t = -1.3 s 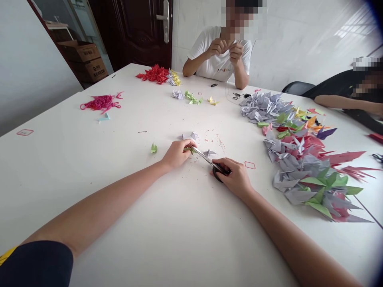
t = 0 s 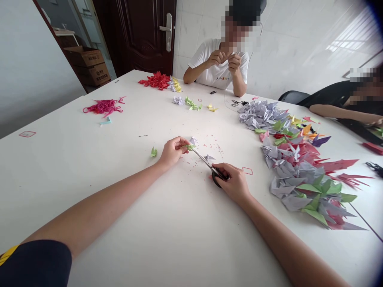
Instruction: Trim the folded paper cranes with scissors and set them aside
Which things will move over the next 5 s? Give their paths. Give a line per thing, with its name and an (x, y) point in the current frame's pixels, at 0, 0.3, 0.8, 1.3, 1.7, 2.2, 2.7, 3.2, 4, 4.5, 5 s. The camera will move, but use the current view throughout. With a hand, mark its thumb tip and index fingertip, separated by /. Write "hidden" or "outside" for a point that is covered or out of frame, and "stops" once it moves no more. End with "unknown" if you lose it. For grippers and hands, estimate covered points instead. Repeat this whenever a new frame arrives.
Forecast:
small green paper crane: (190, 147) (190, 148) (190, 149) (188, 151) (192, 156) (193, 157) stops
left hand: (190, 148)/(189, 146) (190, 147)/(189, 146) (191, 148)/(190, 147) (192, 151)/(191, 150) (191, 156)/(194, 154) (190, 157)/(195, 154) (191, 158)/(194, 157) stops

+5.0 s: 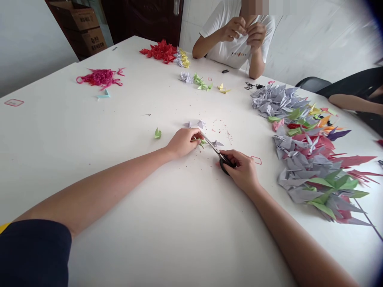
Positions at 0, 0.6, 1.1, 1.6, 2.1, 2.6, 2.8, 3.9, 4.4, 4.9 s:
small green paper crane: (202, 143) (202, 142) (203, 143) (204, 144) (203, 143) (201, 137) (199, 135) (198, 132) (200, 132) (200, 134)
left hand: (198, 141)/(202, 141) (199, 141)/(203, 141) (201, 142)/(203, 142) (201, 143)/(205, 143) (199, 142)/(203, 141) (201, 137)/(202, 136) (201, 135)/(200, 134) (195, 131)/(196, 130) stops

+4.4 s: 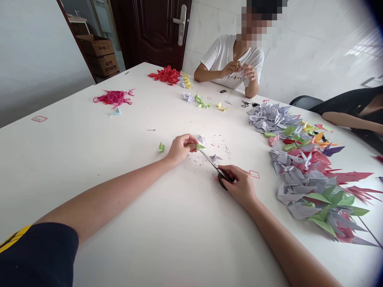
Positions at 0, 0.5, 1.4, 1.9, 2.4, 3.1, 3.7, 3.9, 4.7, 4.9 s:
left hand: (197, 146)/(197, 145) (198, 147)/(198, 146) (205, 146)/(200, 146) (205, 146)/(199, 147) (204, 147)/(199, 147) (204, 146)/(197, 146) (203, 147)/(197, 147) stops

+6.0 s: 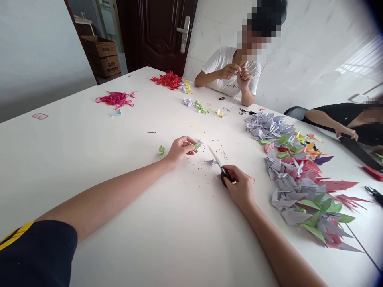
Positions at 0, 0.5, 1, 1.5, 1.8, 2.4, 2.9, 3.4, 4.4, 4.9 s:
right hand: (224, 173)/(224, 168) (221, 175)/(222, 169) (223, 176)/(222, 170) (221, 178)/(218, 172) (220, 178)/(218, 172) (221, 179)/(216, 173) (222, 178)/(218, 172) (220, 178)/(217, 172) (220, 175)/(221, 170) (221, 178)/(218, 172)

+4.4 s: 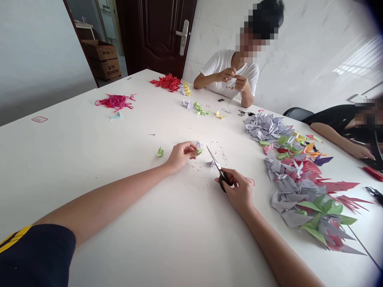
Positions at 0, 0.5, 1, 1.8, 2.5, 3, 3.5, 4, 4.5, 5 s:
small green paper crane: (199, 152) (198, 151) (197, 152) (196, 156) (195, 158) (195, 160) (196, 160) (197, 159) (197, 160) (196, 162)
left hand: (200, 153)/(197, 153) (201, 153)/(196, 153) (202, 153)/(196, 153) (204, 154)/(197, 157) (203, 155)/(198, 158) stops

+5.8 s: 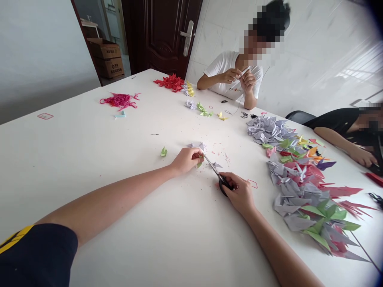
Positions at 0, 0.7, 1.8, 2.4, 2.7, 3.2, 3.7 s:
small green paper crane: (199, 163) (199, 158) (199, 153) (200, 154) stops
left hand: (205, 160)/(202, 161) (205, 156)/(201, 158) (204, 152)/(203, 152) (205, 153)/(203, 153) (206, 153)/(204, 154) (203, 155)/(204, 157) (202, 155)/(203, 157)

